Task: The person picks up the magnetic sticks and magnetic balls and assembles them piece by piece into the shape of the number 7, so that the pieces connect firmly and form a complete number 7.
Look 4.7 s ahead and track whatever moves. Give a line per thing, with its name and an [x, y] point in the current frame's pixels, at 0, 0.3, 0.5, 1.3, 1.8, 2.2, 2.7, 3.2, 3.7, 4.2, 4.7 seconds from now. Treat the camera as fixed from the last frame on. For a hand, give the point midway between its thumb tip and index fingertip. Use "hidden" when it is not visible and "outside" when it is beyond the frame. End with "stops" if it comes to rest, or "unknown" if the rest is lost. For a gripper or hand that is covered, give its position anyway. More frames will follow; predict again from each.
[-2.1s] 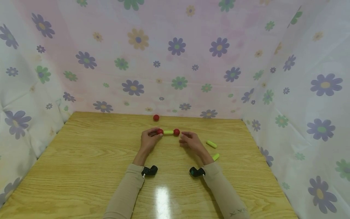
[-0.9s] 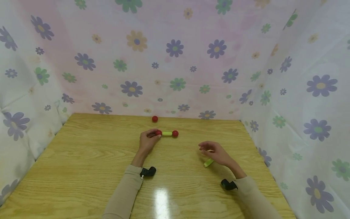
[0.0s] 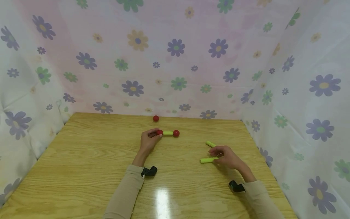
long yellow-green magnetic stick: [209, 160] [206, 158] [204, 157] [202, 159] [197, 158] [193, 161] [184, 160] [181, 156] [180, 153] [178, 151] [176, 149]
right hand: [214, 158] [212, 159] [209, 159] [203, 158] [199, 157] [195, 159] [186, 156] [183, 152] [183, 150] [182, 148] [181, 145]

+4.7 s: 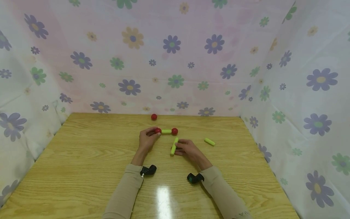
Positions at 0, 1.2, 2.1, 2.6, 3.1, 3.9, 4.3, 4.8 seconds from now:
right hand: [179, 143] [177, 140] [176, 139] [176, 140] [177, 140] [183, 144] [189, 146] [204, 138]

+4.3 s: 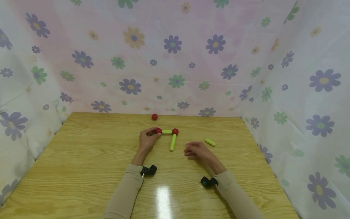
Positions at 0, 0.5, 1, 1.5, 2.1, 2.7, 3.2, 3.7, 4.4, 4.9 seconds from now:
short yellow-green magnetic stick: hidden hidden [210, 142] [210, 142] [210, 142] [209, 144] [204, 148] [197, 151] [193, 154] [185, 158]
right hand: [190, 146] [205, 138] [214, 138] [214, 141] [214, 143] [213, 144] [208, 146] [201, 150] [197, 152] [188, 157]

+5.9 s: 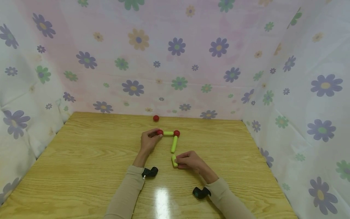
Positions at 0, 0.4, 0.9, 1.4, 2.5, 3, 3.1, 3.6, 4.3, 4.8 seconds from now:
left hand: [164, 132] [164, 133] [164, 133] [164, 133] [164, 133] [164, 133] [163, 133] [161, 132] [153, 125] [155, 120]

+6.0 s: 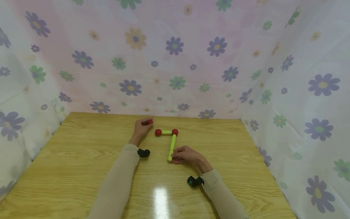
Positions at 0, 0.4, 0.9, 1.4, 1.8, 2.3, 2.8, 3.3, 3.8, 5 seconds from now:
short yellow-green magnetic stick: [171, 156] [171, 155] [170, 155] [170, 155] [169, 154] [169, 153] [169, 149] stops
red magnetic ball: [150, 122] [149, 122] [149, 125] [149, 129] [150, 134] [154, 142] [156, 150] [159, 152] [163, 155] [165, 157]
left hand: [155, 122] [153, 120] [152, 121] [155, 128] [155, 134] [158, 141] [161, 148] [164, 151] [166, 153] [169, 156]
right hand: [173, 157] [174, 157] [173, 157] [173, 156] [172, 155] [171, 153] [171, 149] stops

